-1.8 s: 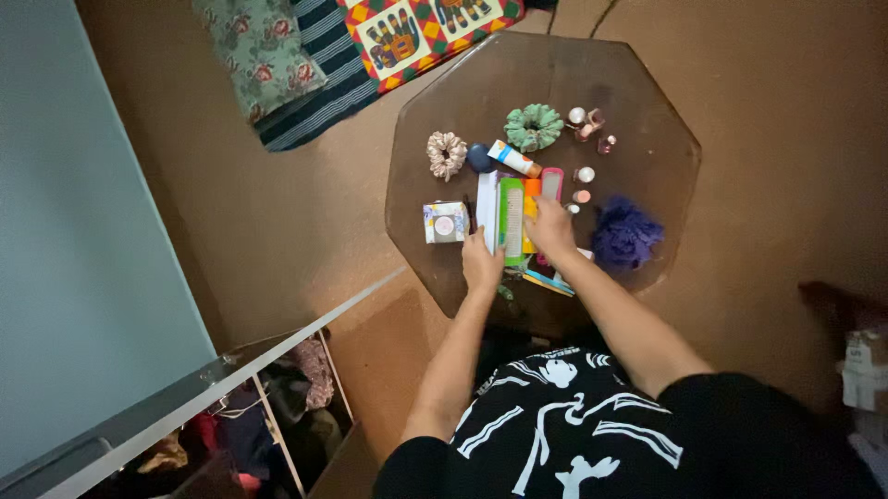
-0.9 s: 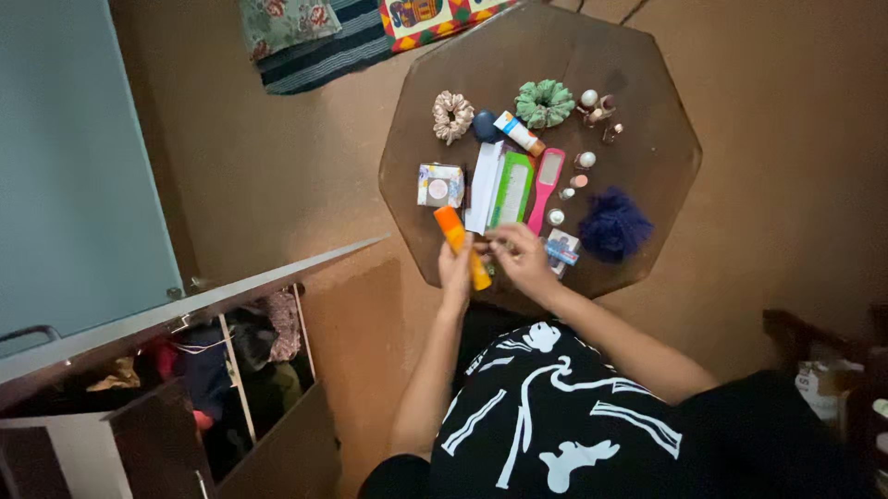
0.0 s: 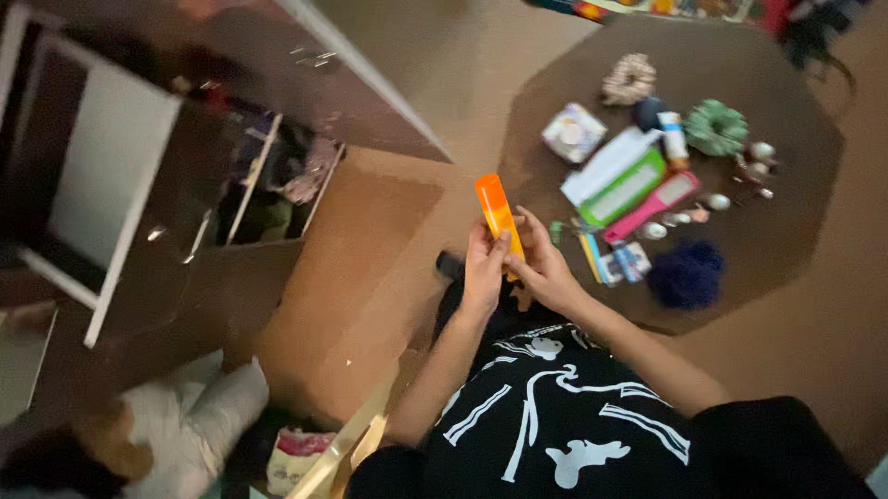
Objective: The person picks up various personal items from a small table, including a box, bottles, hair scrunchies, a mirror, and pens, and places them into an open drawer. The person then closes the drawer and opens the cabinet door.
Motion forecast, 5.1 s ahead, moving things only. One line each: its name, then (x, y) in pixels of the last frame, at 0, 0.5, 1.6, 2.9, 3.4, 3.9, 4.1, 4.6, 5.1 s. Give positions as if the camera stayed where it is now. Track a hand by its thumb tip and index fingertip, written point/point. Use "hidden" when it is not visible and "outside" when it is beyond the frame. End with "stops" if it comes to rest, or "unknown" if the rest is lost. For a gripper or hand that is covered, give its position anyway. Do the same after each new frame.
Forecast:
orange tube: (499, 222) (347, 283) (93, 228) (63, 248) (63, 248) hidden hidden hidden hidden
purple striped floral box: (573, 133) (573, 133) (573, 133) (573, 133) (573, 133) (573, 133) (573, 133) (580, 94) (556, 126)
left hand: (504, 234)/(504, 220) (243, 301)/(276, 267) (116, 277)/(76, 262) (61, 235)/(11, 214) (376, 273)/(363, 240) (522, 224)/(518, 203) (528, 150)/(523, 139) (532, 107)/(529, 110) (506, 153)/(506, 128)
right hand: (509, 256)/(513, 218) (382, 303)/(388, 290) (117, 234)/(125, 219) (110, 234)/(58, 196) (415, 289)/(417, 263) (559, 235)/(571, 212) (567, 167)/(581, 154) (536, 119)/(580, 98) (510, 168)/(566, 127)

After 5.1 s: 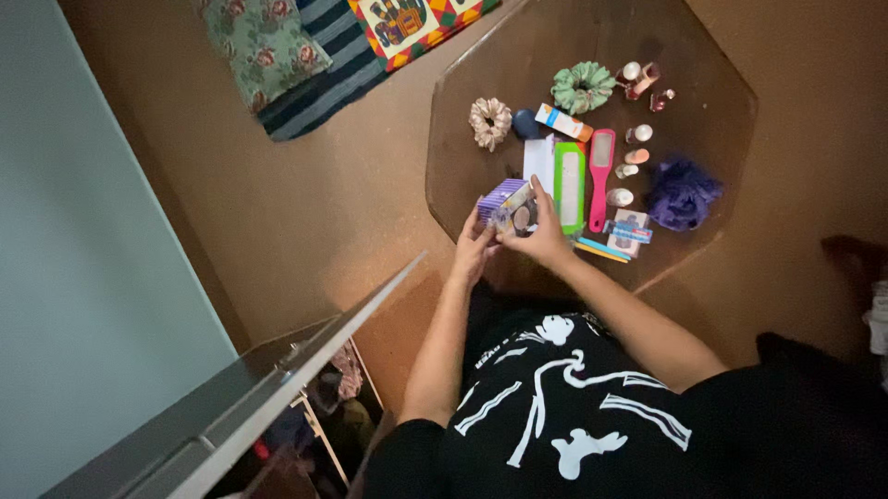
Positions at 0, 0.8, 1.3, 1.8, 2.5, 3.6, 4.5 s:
purple striped floral box: (509, 209) (520, 241) (536, 237) (533, 230) (511, 241) (520, 230) (522, 208)
short black cosmetic pen: hidden (545, 185) (545, 185) (545, 185) (586, 171) (502, 193) hidden
left hand: (493, 225)/(483, 199) (478, 220)/(499, 207) (502, 221)/(531, 216) (490, 230)/(527, 221) (480, 243)/(506, 229) (487, 230)/(506, 210) (495, 221)/(520, 196)
right hand: (502, 239)/(538, 177) (516, 267)/(542, 205) (543, 269)/(542, 204) (559, 254)/(568, 182) (598, 182)/(608, 172) (537, 212)/(535, 186) (551, 227)/(570, 177)

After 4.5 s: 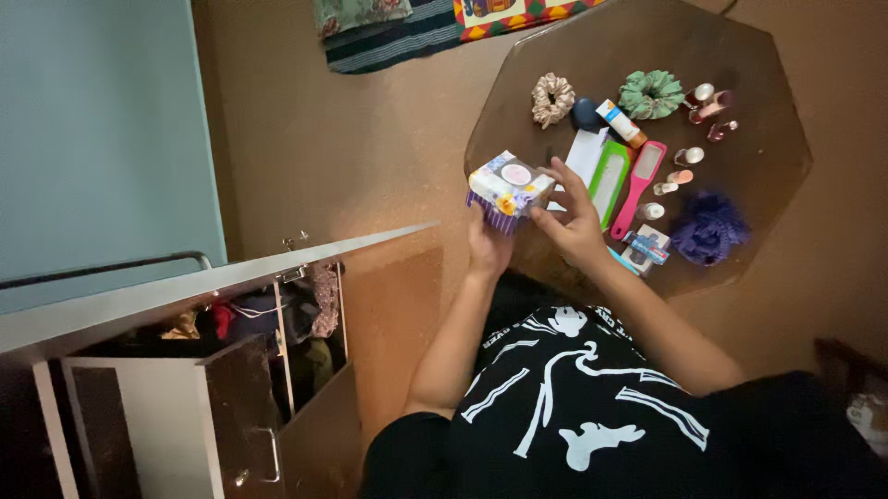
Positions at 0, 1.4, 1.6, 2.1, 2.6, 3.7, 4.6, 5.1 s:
purple striped floral box: (506, 190) (466, 253) (437, 276) (345, 344) (245, 350) (87, 256) (81, 244) (81, 244)
left hand: (472, 202)/(498, 178) (497, 279)/(443, 221) (474, 287)/(428, 233) (404, 329)/(355, 289) (314, 325)/(292, 286) (174, 246)/(92, 229) (186, 215)/(127, 221) (328, 284)/(314, 255)
right hand: (535, 213)/(558, 161) (501, 275)/(474, 236) (480, 279)/(454, 246) (389, 330)/(360, 307) (286, 329)/(254, 303) (178, 231)/(114, 222) (160, 232)/(126, 211) (351, 264)/(335, 240)

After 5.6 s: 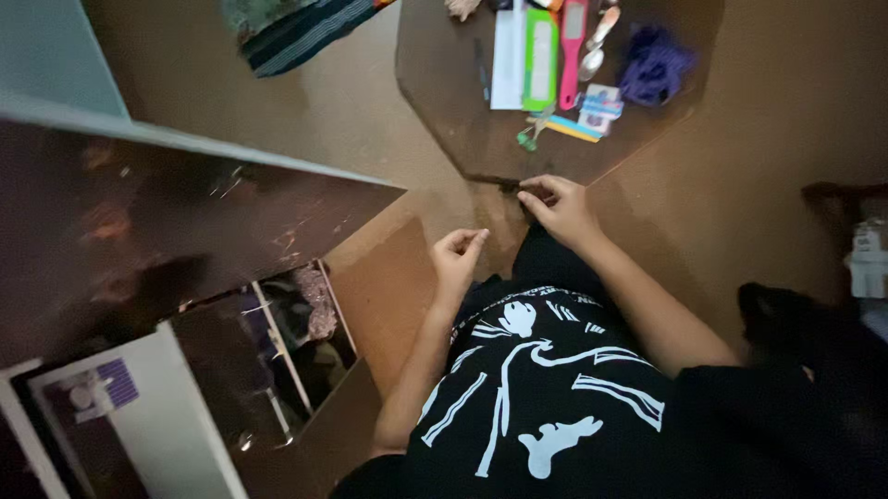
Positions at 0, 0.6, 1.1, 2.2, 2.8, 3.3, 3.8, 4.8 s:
dark nail polish with round white cap: (641, 50) (641, 50) outside (740, 146) (500, 156) (207, 464) (138, 406) (220, 363)
maroon nail polish with round white cap: (643, 101) (643, 101) (643, 101) hidden (406, 265) outside (178, 409) (225, 381)
pink nail polish with pale pink cap: hidden hidden hidden (694, 182) (500, 274) (270, 383) (251, 378) (225, 369)
pink nail polish with silver cap: (669, 78) (669, 78) hidden (710, 191) (540, 190) (293, 418) (185, 368) (234, 339)
left hand: (484, 235)/(478, 232) (494, 184)/(490, 180) (504, 182)/(498, 177) (599, 86)/(598, 88) (412, 273)/(389, 263) outside (175, 424)/(151, 428) (196, 431)/(158, 433)
right hand: (523, 196)/(523, 177) (586, 30)/(602, 11) (558, 23)/(569, 8) (725, 148)/(736, 151) (503, 144)/(510, 132) (215, 483)/(197, 468) (124, 455)/(106, 438) (140, 422)/(115, 417)

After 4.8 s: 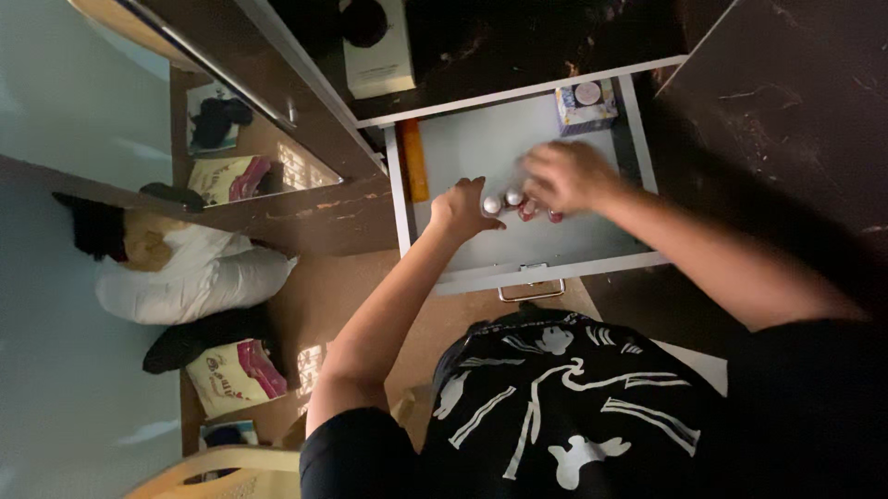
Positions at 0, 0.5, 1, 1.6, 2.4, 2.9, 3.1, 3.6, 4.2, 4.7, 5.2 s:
purple striped floral box: (587, 105) (472, 145) (440, 142) stops
dark nail polish with round white cap: (513, 200) (513, 200) (513, 200) (556, 136) (571, 160) (583, 179) (587, 186) (587, 186) (590, 178) (573, 143) (577, 117)
beige bottle with dark brown cap: hidden hidden (530, 203) (530, 203) (530, 203) (539, 190) (555, 147) (586, 99) (595, 88) stops
left hand: (502, 231)/(480, 190) (447, 260)/(416, 246) (448, 275)/(421, 246) (486, 226)/(494, 202) (496, 226)/(493, 207) (498, 225)/(496, 207) (498, 226)/(494, 205) (502, 224)/(500, 202) (506, 218)/(502, 203) (502, 218)/(496, 202) (504, 216)/(500, 195)
right hand: (525, 189)/(523, 164) (494, 168)/(479, 150) (473, 164)/(462, 154) (556, 141)/(554, 132) (551, 197)/(545, 176) (550, 191)/(544, 178) (565, 147)/(561, 146) (596, 95)/(595, 89) (599, 183)/(591, 178) (570, 135)/(584, 125) (579, 121)/(576, 107)

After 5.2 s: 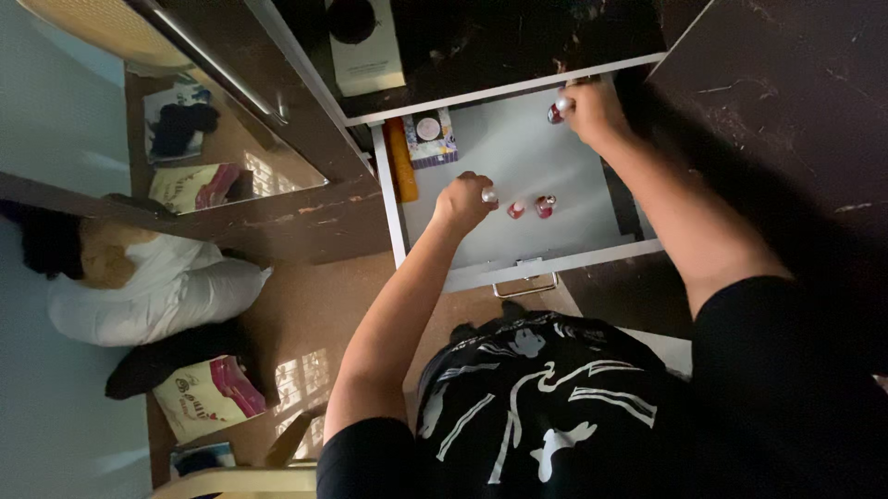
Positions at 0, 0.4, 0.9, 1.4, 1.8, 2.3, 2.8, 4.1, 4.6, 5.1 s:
dark nail polish with round white cap: (561, 109) (553, 93) (557, 81) (557, 81) (557, 81) (557, 81) (557, 81) (557, 81) hidden hidden
maroon nail polish with round white cap: (490, 197) (488, 198) (508, 157) (539, 93) (537, 95) (534, 82) (534, 82) (534, 82) hidden hidden
pink nail polish with pale pink cap: (516, 209) (516, 209) (516, 209) (516, 209) (516, 209) (516, 209) (504, 200) (532, 117) (551, 94) (547, 87)
pink nail polish with silver cap: (545, 207) (545, 207) (545, 207) (545, 207) (545, 207) (545, 207) (524, 190) (567, 82) stops
left hand: (495, 206)/(491, 185) (494, 207)/(490, 186) (510, 167)/(505, 151) (540, 108)/(528, 97) (536, 96)/(531, 93) (547, 96)/(527, 99) (509, 198)/(518, 170) (536, 122)/(536, 116) (554, 96)/(551, 98) (561, 88)/(544, 92)
right hand: (564, 112)/(561, 98) (561, 88)/(559, 81) (580, 202)/(584, 179) (595, 194)/(601, 183) (596, 193)/(603, 183) (602, 188)/(606, 176) (535, 185)/(537, 187) (595, 132)/(599, 117) (607, 165)/(612, 155) (614, 157)/(620, 155)

